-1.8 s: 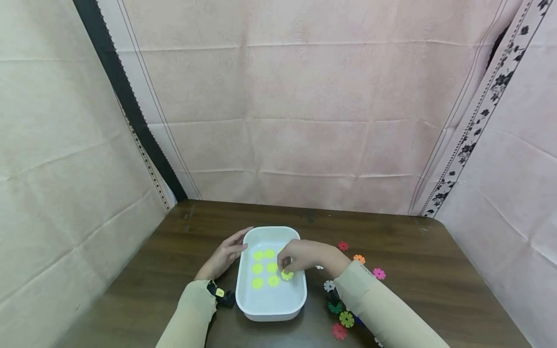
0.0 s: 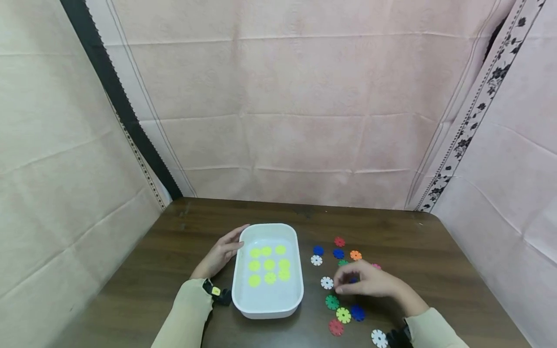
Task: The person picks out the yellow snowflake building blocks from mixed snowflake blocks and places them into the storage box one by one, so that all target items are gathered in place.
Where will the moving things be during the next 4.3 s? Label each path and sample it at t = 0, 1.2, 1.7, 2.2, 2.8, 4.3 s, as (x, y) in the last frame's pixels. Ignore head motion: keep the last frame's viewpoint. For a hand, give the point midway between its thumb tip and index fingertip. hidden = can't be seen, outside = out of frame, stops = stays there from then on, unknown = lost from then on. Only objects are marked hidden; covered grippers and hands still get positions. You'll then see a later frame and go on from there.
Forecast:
yellow snowflake block: (344, 315) (342, 313) (339, 304) (340, 300) (337, 295) (255, 283)
right hand: (335, 288) (345, 310) (344, 301) (343, 298) (340, 292) (250, 277)

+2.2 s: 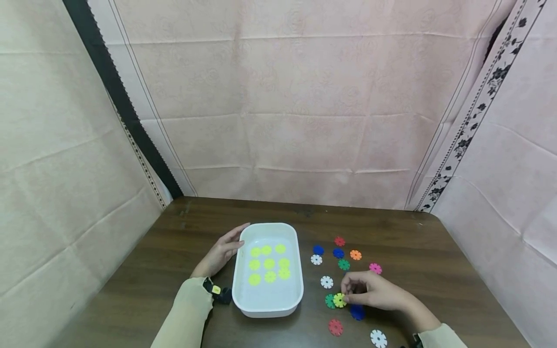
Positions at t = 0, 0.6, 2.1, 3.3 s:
yellow snowflake block: (339, 300) (337, 294) (255, 281) (256, 296)
right hand: (342, 297) (340, 291) (251, 276) (250, 283)

